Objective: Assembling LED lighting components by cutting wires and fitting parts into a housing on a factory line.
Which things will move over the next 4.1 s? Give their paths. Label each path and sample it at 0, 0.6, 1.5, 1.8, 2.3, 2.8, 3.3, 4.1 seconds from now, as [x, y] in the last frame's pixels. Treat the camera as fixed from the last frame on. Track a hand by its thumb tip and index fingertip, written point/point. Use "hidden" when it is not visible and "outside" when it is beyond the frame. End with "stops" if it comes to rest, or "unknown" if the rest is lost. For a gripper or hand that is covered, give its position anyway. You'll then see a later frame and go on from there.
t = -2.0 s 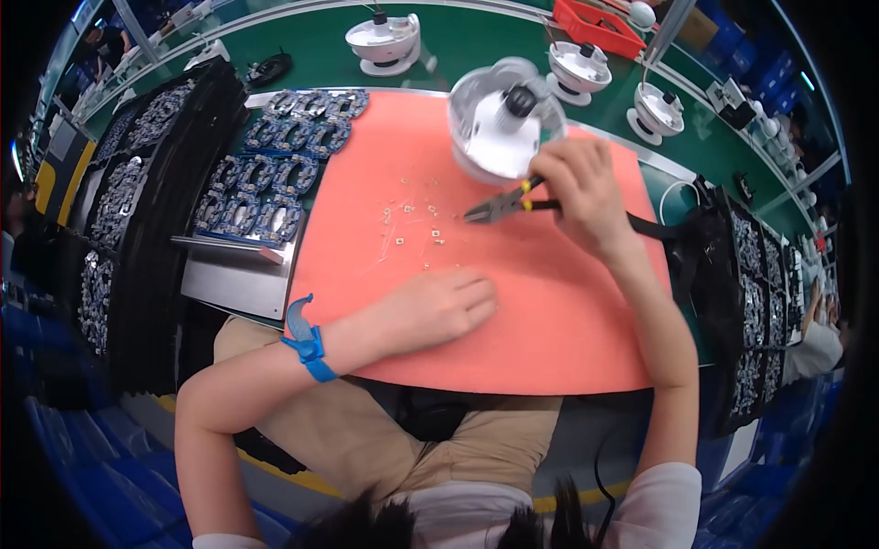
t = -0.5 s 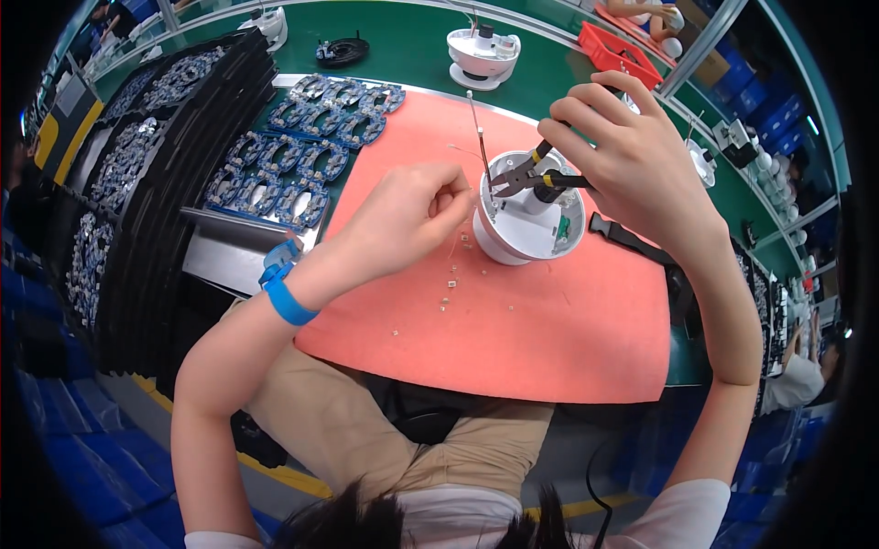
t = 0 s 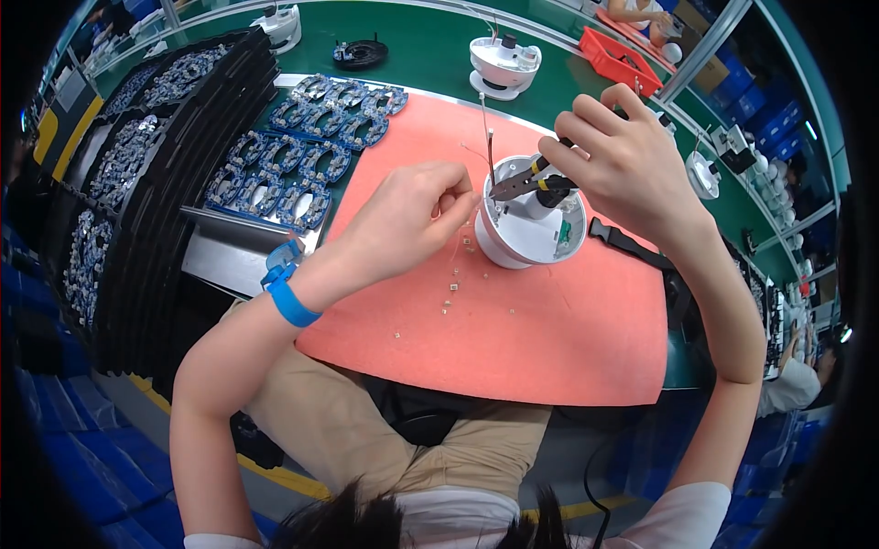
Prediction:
cutting pliers with black and yellow handles: [533, 178] [519, 289] [638, 150] [675, 143] [691, 165] [728, 150] [561, 369] [569, 268]
white round housing with wires: [532, 213] [543, 206] [653, 130] [668, 143] stops
white round housing with wires: [683, 154] [683, 154] [683, 154] [683, 154] [684, 166] [688, 149] [569, 264] [559, 265]
left hand: [471, 197]/[455, 202] [432, 239]/[416, 237] [434, 262]/[418, 256] [430, 263]/[417, 257] [434, 263]/[419, 258] [436, 259]/[428, 250] [495, 285]/[498, 266] [500, 245]/[506, 238]
right hand: [576, 158]/[569, 150] [549, 270]/[541, 254] [639, 154]/[644, 143] [673, 158]/[680, 149] [695, 179]/[695, 168] [709, 151]/[715, 140] [572, 337]/[576, 318] [613, 271]/[613, 242]

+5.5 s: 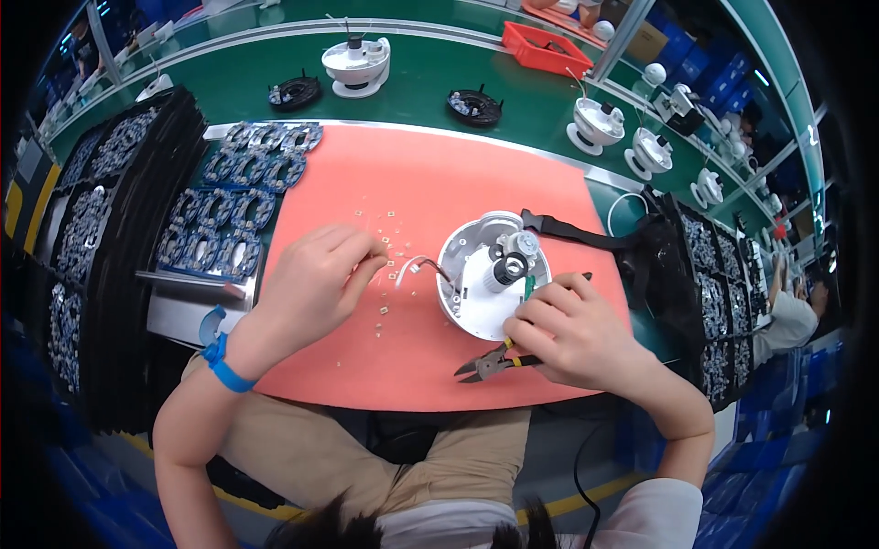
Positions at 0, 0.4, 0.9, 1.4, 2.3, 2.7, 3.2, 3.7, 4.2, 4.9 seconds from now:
cutting pliers with black and yellow handles: [496, 362] [558, 239] [576, 132] [624, 142] [560, 293] [541, 303] [571, 264] [564, 313] [586, 314] [557, 320]
white round housing with wires: [492, 274] [550, 186] [596, 121] [623, 144] stops
white round housing with wires: [596, 125] [596, 125] [596, 125] [631, 135] [524, 209] [484, 250] stops
left hand: [378, 263]/[372, 259] [376, 268]/[374, 264] [380, 276]/[378, 273] [383, 292]/[382, 286] [397, 297]/[396, 290] [428, 303]/[440, 279] [458, 272]/[456, 263] [439, 255]/[431, 249] [429, 250]/[423, 245] [429, 248]/[423, 243]
right hand: [531, 342]/[518, 325] [559, 235]/[558, 222] [581, 142]/[582, 132] [628, 158]/[629, 143] [566, 272]/[562, 261] [557, 290]/[541, 266] [569, 283]/[582, 265] [577, 351]/[591, 281] [601, 344]/[599, 299] [591, 351]/[592, 315]

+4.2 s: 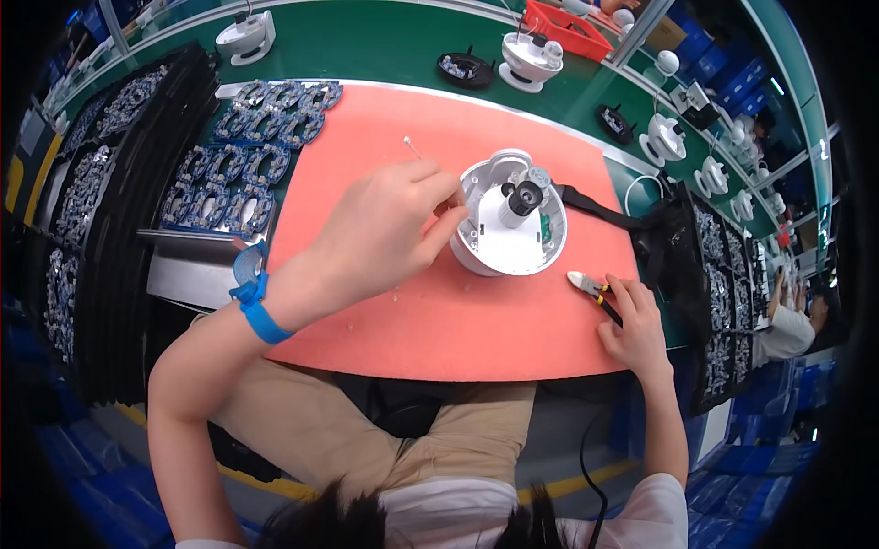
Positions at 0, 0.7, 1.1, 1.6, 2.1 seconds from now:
cutting pliers with black and yellow handles: [597, 292] [569, 296] [547, 268] [541, 227] [518, 223]
left hand: [453, 212]/[448, 206] [453, 210]/[447, 205] [457, 216]/[451, 211] [449, 196]/[444, 194] [450, 188]/[445, 188]
right hand: [611, 324]/[612, 278] [601, 330]/[605, 294] [585, 289]/[597, 246] [588, 255]/[601, 204] [578, 246]/[587, 190]

